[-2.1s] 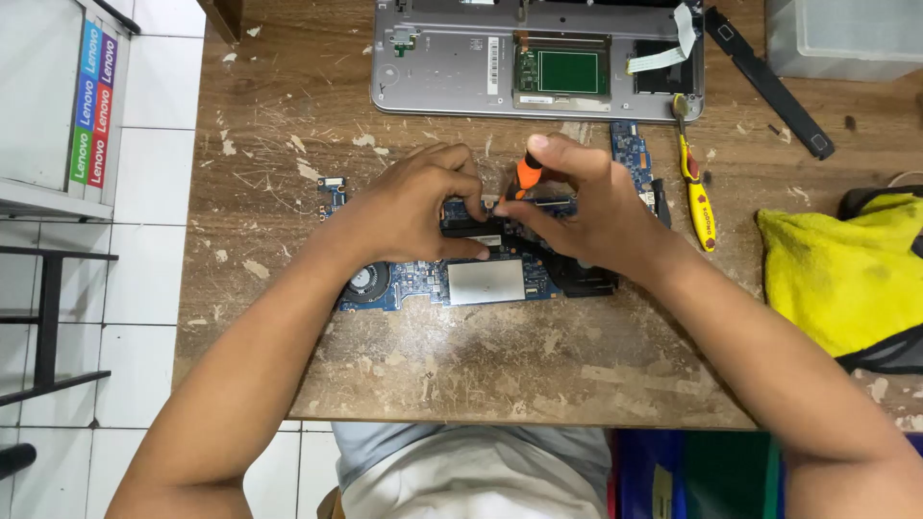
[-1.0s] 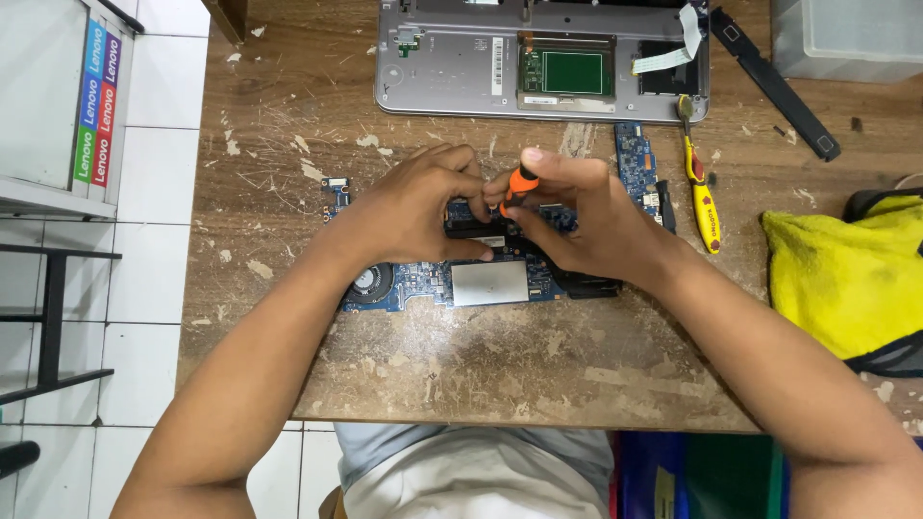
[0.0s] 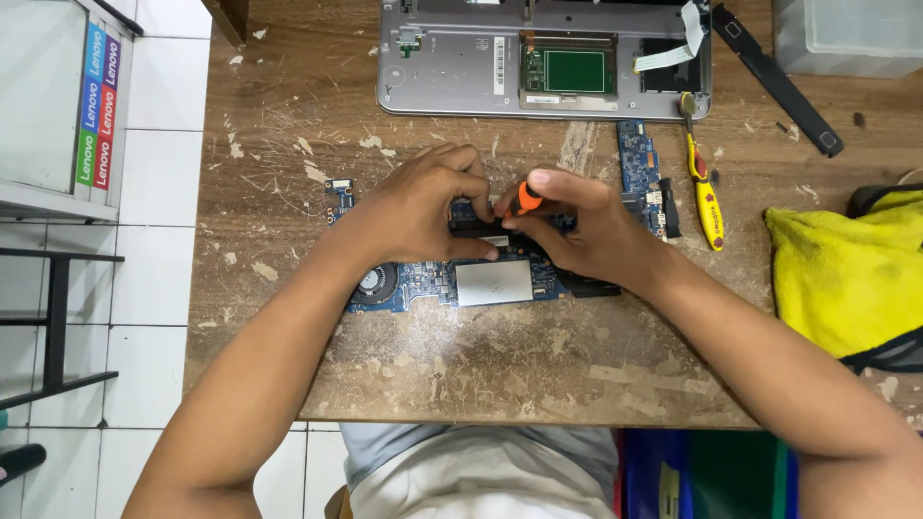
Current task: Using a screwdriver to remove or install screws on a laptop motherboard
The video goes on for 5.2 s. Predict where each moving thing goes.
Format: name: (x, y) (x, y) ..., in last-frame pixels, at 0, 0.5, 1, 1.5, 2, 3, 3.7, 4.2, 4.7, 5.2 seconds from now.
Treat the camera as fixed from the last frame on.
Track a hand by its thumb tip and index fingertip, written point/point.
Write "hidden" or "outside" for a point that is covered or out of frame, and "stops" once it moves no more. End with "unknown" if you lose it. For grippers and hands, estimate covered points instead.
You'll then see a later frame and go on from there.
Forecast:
orange and black screwdriver: (526, 198) (534, 180) (532, 189) (524, 167) (513, 175) (529, 191) (534, 191) (527, 194) (527, 193) (535, 205)
left hand: (483, 256)/(480, 227) (503, 250)/(481, 223) (549, 210)/(542, 151) (530, 172)/(542, 140) (522, 179)/(530, 147) (545, 203)/(546, 163) (531, 201)/(553, 161) (544, 210)/(553, 166) (543, 206)/(547, 166) (557, 216)/(559, 181)
right hand: (506, 223)/(525, 169) (513, 217)/(548, 136) (511, 199)/(507, 193) (507, 215)/(505, 207) (501, 212)/(501, 201) (507, 211)/(517, 199) (512, 214)/(512, 200) (505, 214)/(503, 203) (503, 209)/(501, 201) (516, 210)/(524, 203)

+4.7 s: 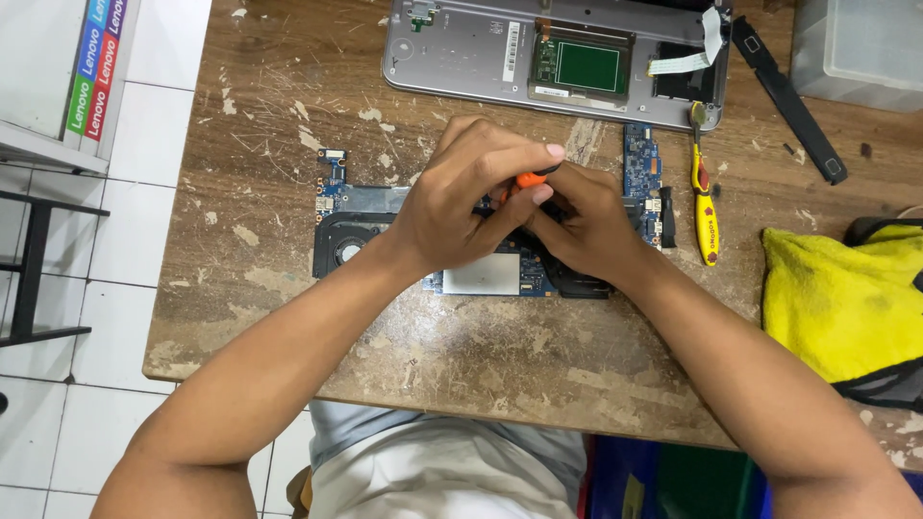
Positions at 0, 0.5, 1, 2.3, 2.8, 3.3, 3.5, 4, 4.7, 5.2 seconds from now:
orange and black screwdriver: (529, 180) (536, 194) (527, 187) (522, 179) (520, 182) (529, 175) (528, 184) (518, 173) (522, 166) (480, 186)
left hand: (544, 194)/(553, 152) (558, 206)/(564, 169) (551, 203)/(557, 157) (544, 191)/(553, 147) (543, 192)/(547, 150) (529, 184)/(556, 144) (530, 199)/(556, 157) (528, 197)/(564, 167) (522, 204)/(534, 130) (468, 185)/(493, 143)
right hand: (502, 196)/(501, 187) (515, 198)/(525, 192) (525, 191)/(522, 194) (510, 211)/(516, 191) (508, 212)/(512, 188) (505, 211)/(513, 188) (509, 209)/(515, 195) (510, 211)/(512, 192) (495, 206)/(499, 189) (455, 227)/(462, 214)

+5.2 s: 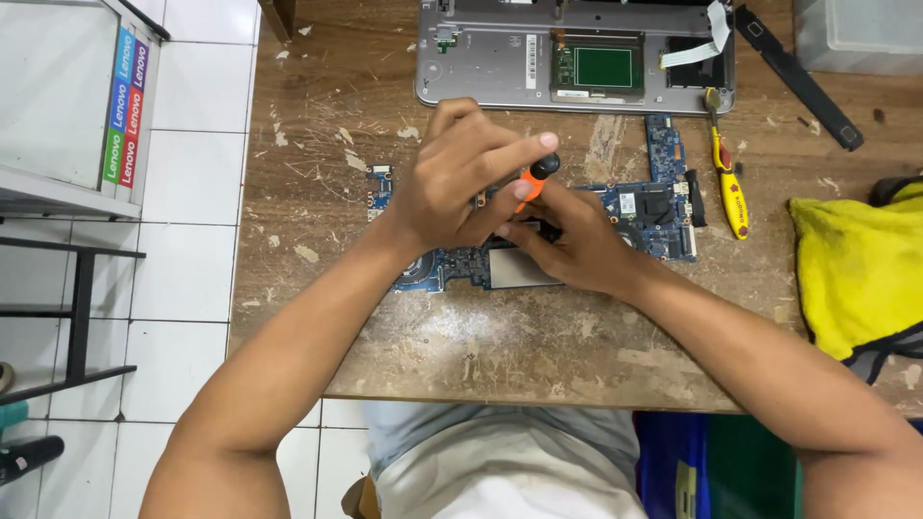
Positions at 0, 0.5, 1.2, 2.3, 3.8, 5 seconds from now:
orange and black screwdriver: (531, 185) (529, 194) (531, 185) (502, 212) (503, 192) (509, 203)
left hand: (526, 183)/(548, 143) (519, 188)/(542, 169) (521, 187)/(544, 155) (528, 223)/(531, 190) (508, 190)/(528, 176) (531, 209)/(537, 188)
right hand: (505, 226)/(510, 214) (504, 229)/(511, 218) (506, 225)/(514, 216) (495, 235)/(499, 223) (500, 237)/(482, 217) (488, 226)/(488, 205)

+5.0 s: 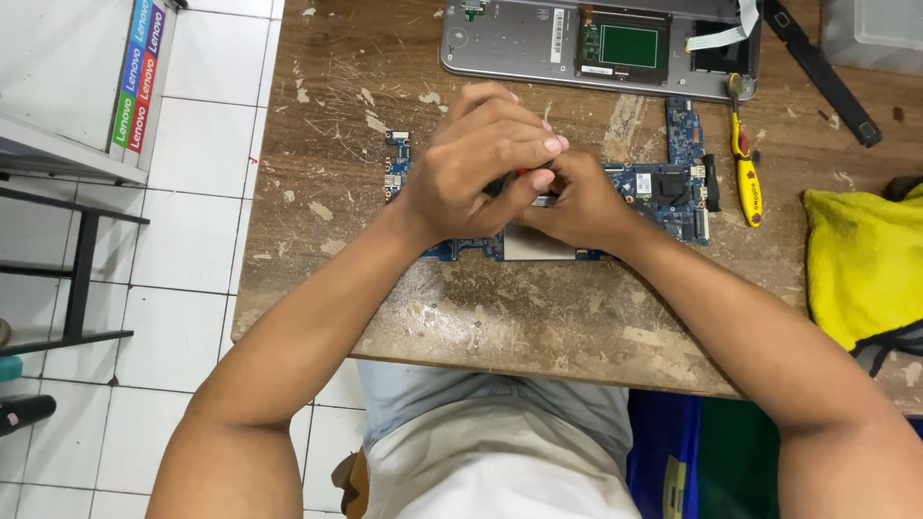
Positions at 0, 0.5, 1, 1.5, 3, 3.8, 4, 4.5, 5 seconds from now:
left hand: (553, 173)/(561, 154) (541, 178)/(560, 154) (534, 177)/(562, 142) (537, 183)/(564, 152) (539, 192)/(571, 160) (543, 201)/(570, 170) (538, 195)/(560, 166) (516, 196)/(544, 156) (550, 170)/(546, 153)
right hand: (503, 200)/(504, 178) (503, 201)/(505, 161) (516, 200)/(518, 165) (528, 197)/(521, 180) (523, 198)/(510, 179) (512, 202)/(520, 196) (508, 203)/(519, 191) (494, 203)/(504, 182) (505, 193)/(514, 199)

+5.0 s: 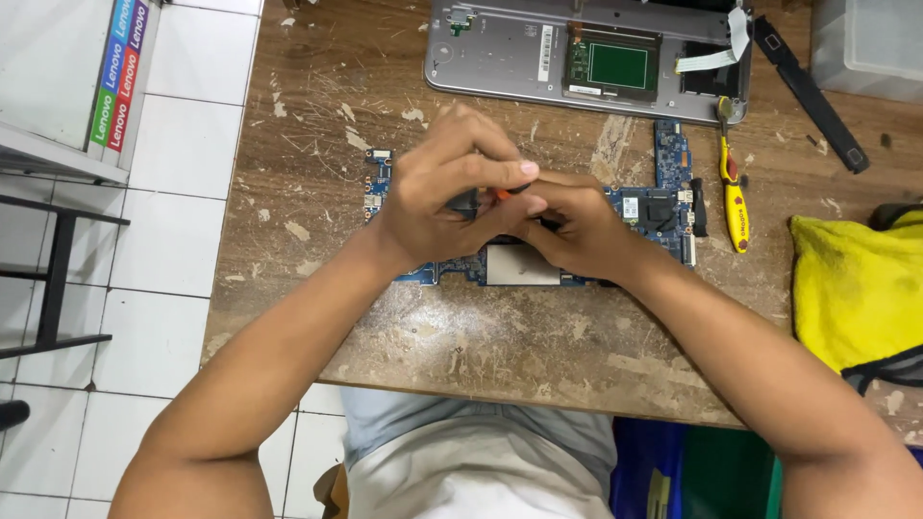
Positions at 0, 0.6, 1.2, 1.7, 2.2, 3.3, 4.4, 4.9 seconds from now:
left hand: (540, 198)/(537, 180) (536, 207)/(538, 185) (522, 194)/(522, 164) (524, 185)/(523, 159) (530, 197)/(523, 192) (524, 190)/(534, 171) stops
right hand: (494, 215)/(504, 221) (494, 223)/(501, 219) (497, 223)/(498, 213) (498, 221)/(498, 212) (492, 220)/(498, 217) (489, 224)/(493, 204) (485, 219)/(501, 213) (484, 217)/(504, 216)

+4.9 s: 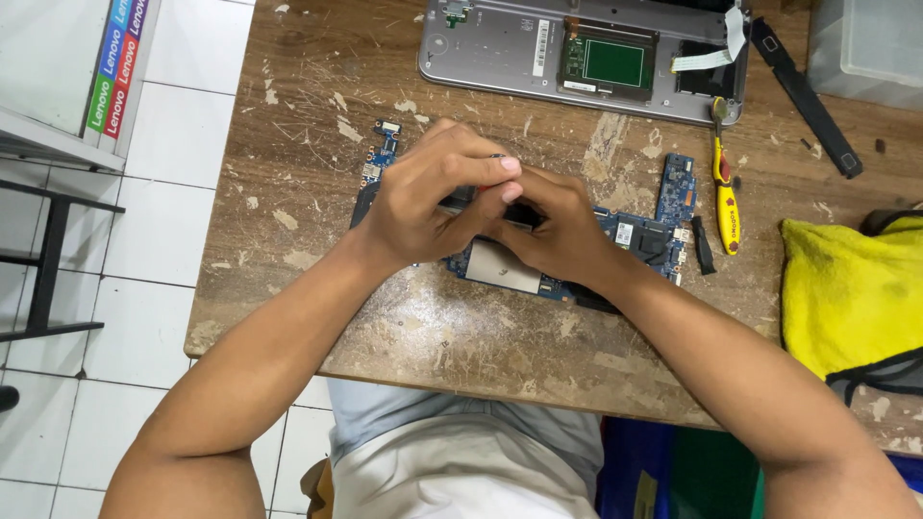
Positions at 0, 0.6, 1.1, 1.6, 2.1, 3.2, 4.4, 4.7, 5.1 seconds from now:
orange and black screwdriver: (493, 183) (499, 194) (496, 195) (506, 201) (508, 194) (496, 186) (484, 212) (493, 194) (495, 193)
left hand: (515, 185)/(519, 173) (526, 196)/(528, 185) (522, 208)/(523, 184) (530, 212)/(536, 199) (526, 208)/(535, 192) (530, 199)/(528, 186) (536, 206)/(534, 204) (532, 194)/(529, 179) (533, 199)/(532, 178)

